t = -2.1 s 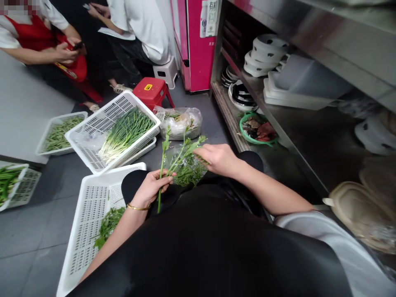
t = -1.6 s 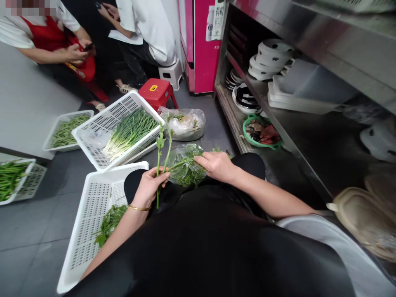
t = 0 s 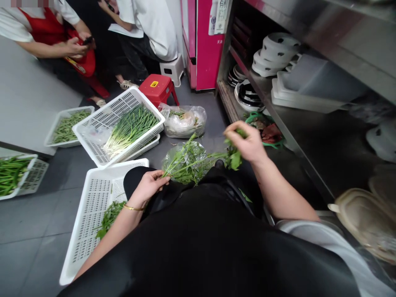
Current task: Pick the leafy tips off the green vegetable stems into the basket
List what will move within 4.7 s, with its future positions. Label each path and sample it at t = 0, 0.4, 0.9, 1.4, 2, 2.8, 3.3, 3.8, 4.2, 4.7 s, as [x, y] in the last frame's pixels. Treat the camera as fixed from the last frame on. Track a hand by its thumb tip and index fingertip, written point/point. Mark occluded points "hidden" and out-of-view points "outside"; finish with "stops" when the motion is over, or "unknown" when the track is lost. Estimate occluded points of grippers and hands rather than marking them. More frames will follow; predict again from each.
few green vegetable stems: [176, 163] [177, 165] [177, 164] [169, 161] [169, 166] [177, 164] [187, 165] [180, 178] [176, 168] [176, 175]
handful of leafy tips: [235, 153] [214, 182] [219, 171] [223, 160] [211, 187] [238, 170] [232, 175] [227, 179] [237, 145] [211, 181]
left hand: [173, 178]/[169, 181] [175, 179]/[174, 180] [179, 173]/[184, 172] [174, 172]/[174, 174] [177, 176]/[178, 176] [185, 171]/[185, 178] [188, 166]/[193, 172] [185, 176]/[186, 180] [170, 173]/[168, 180] [172, 181]/[171, 186]
right hand: [221, 137]/[219, 137] [197, 164]/[198, 169] [202, 155]/[197, 152] [225, 134]/[219, 139] [188, 181]/[191, 178] [231, 141]/[231, 149] [208, 152]/[208, 151] [205, 167]/[207, 169] [242, 118]/[238, 127] [193, 169]/[196, 170]

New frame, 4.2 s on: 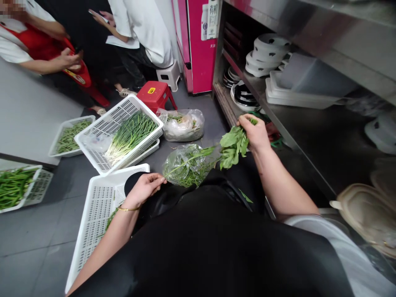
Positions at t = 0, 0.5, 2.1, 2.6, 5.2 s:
handful of leafy tips: [234, 145] [210, 182] [97, 218] hidden hidden
clear plastic bag of green shoots: [187, 165] [187, 165] [187, 165] [187, 165] [182, 152]
left hand: [169, 176]/[168, 182] [171, 184]/[171, 189] [102, 212]/[101, 205] unknown
right hand: [237, 119]/[234, 127] [191, 171]/[194, 172] [89, 201]/[87, 189] [186, 162]/[189, 161] [178, 166]/[179, 166]

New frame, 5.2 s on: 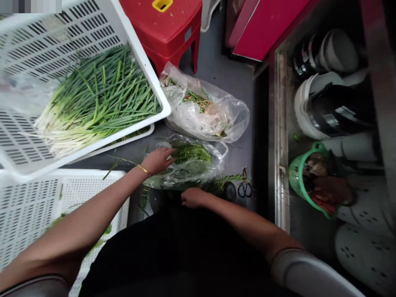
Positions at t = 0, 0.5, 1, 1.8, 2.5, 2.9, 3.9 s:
clear plastic bag of green shoots: [187, 163] [184, 173] [183, 171] [182, 169] [183, 169] [185, 170] hidden
thick bunch of green vine shoots: [191, 154] [191, 154] [191, 154] [180, 162] [184, 159] stops
right hand: [177, 200]/[177, 198] [186, 217]/[185, 215] [173, 163]/[171, 154] [191, 169]/[188, 161] [175, 163]/[174, 158] [175, 164]/[173, 160] [184, 158]/[179, 151]

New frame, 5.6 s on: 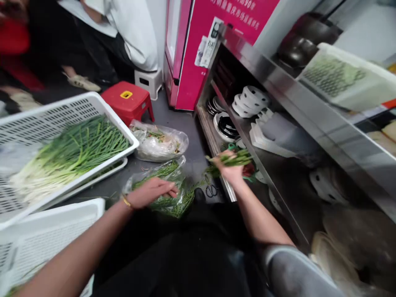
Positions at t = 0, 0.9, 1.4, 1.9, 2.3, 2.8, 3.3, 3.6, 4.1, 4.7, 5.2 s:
thick bunch of green vine shoots: [229, 162] [235, 171] [236, 201] [241, 194] [228, 187] [197, 190] [211, 198] [210, 197] [205, 207] [196, 201] [187, 203]
thin green tendrils: hidden hidden hidden hidden hidden [327, 214] [236, 201] [224, 215] [346, 192] [258, 215] [262, 259]
left hand: [172, 184]/[179, 196] [223, 232]/[214, 217] [247, 274]/[234, 254] [210, 227]/[204, 219] [202, 226]/[197, 220] [199, 229]/[185, 226] [213, 235]/[202, 231] [211, 233]/[200, 230] [200, 244]/[197, 243] [191, 245]/[194, 248] [194, 236]/[191, 227]
right hand: [216, 160]/[217, 161] [254, 248]/[246, 222] [245, 248]/[231, 224] [258, 210]/[247, 201] [228, 209]/[232, 210] [334, 204]/[323, 206] [227, 205]/[219, 204] [216, 225]/[209, 218] [354, 184]/[323, 179] [251, 219]/[234, 211] [255, 279]/[243, 274]

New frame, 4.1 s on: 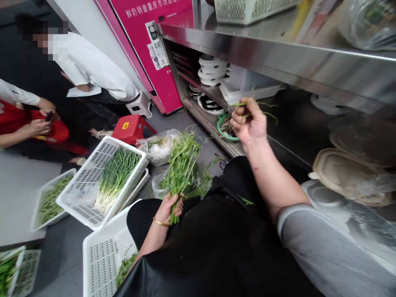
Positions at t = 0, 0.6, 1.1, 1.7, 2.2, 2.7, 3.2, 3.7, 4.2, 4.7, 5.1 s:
thick bunch of green vine shoots: [180, 172] [166, 170] [163, 173] [164, 176] [156, 169] [158, 172] [156, 172] [161, 174] [162, 176] [166, 175] [167, 176]
thin green tendrils: [249, 107] [200, 159] [196, 182] [189, 170] [194, 173] hidden hidden hidden hidden hidden hidden
left hand: [179, 194]/[183, 196] [170, 196]/[175, 198] [172, 191]/[175, 188] [172, 192]/[172, 196] [164, 189]/[171, 186] [164, 212]/[174, 214] [175, 195]/[179, 191] [175, 195]/[177, 183] [173, 197]/[175, 183] [173, 191]/[177, 187] [176, 193]/[179, 188]
right hand: [244, 99]/[233, 107] [186, 162]/[185, 164] [186, 192]/[186, 194] [175, 174]/[180, 176] [189, 178]/[193, 176] [155, 199]/[156, 199] [163, 169]/[168, 165] [166, 164]/[173, 167] [169, 167]/[174, 169] [180, 166]/[182, 174] [175, 177]/[177, 174]

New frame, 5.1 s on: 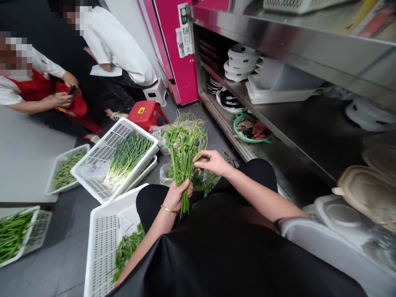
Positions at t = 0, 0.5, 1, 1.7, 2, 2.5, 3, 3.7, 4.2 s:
thick bunch of green vine shoots: [183, 163] [175, 164] [178, 163] [180, 164] [178, 164] [179, 165] [176, 168] [154, 169] [164, 169]
long curly green tendrils: [200, 157] [234, 158] [231, 139] [202, 150] [199, 155] [207, 143] [223, 124] hidden hidden
left hand: [191, 181]/[192, 177] [184, 177]/[185, 175] [187, 179]/[187, 177] [187, 181]/[190, 178] [188, 182]/[188, 179] [188, 184]/[186, 185] [183, 188]/[185, 185] [163, 191]/[169, 187] [171, 193]/[178, 188]
right hand: [194, 165]/[194, 163] [230, 163]/[227, 164] [216, 147]/[213, 147] [187, 159]/[191, 158] [190, 161]/[191, 161] [196, 145]/[200, 146] [213, 130]/[214, 132] [200, 154]/[201, 154] [184, 147]/[178, 141]

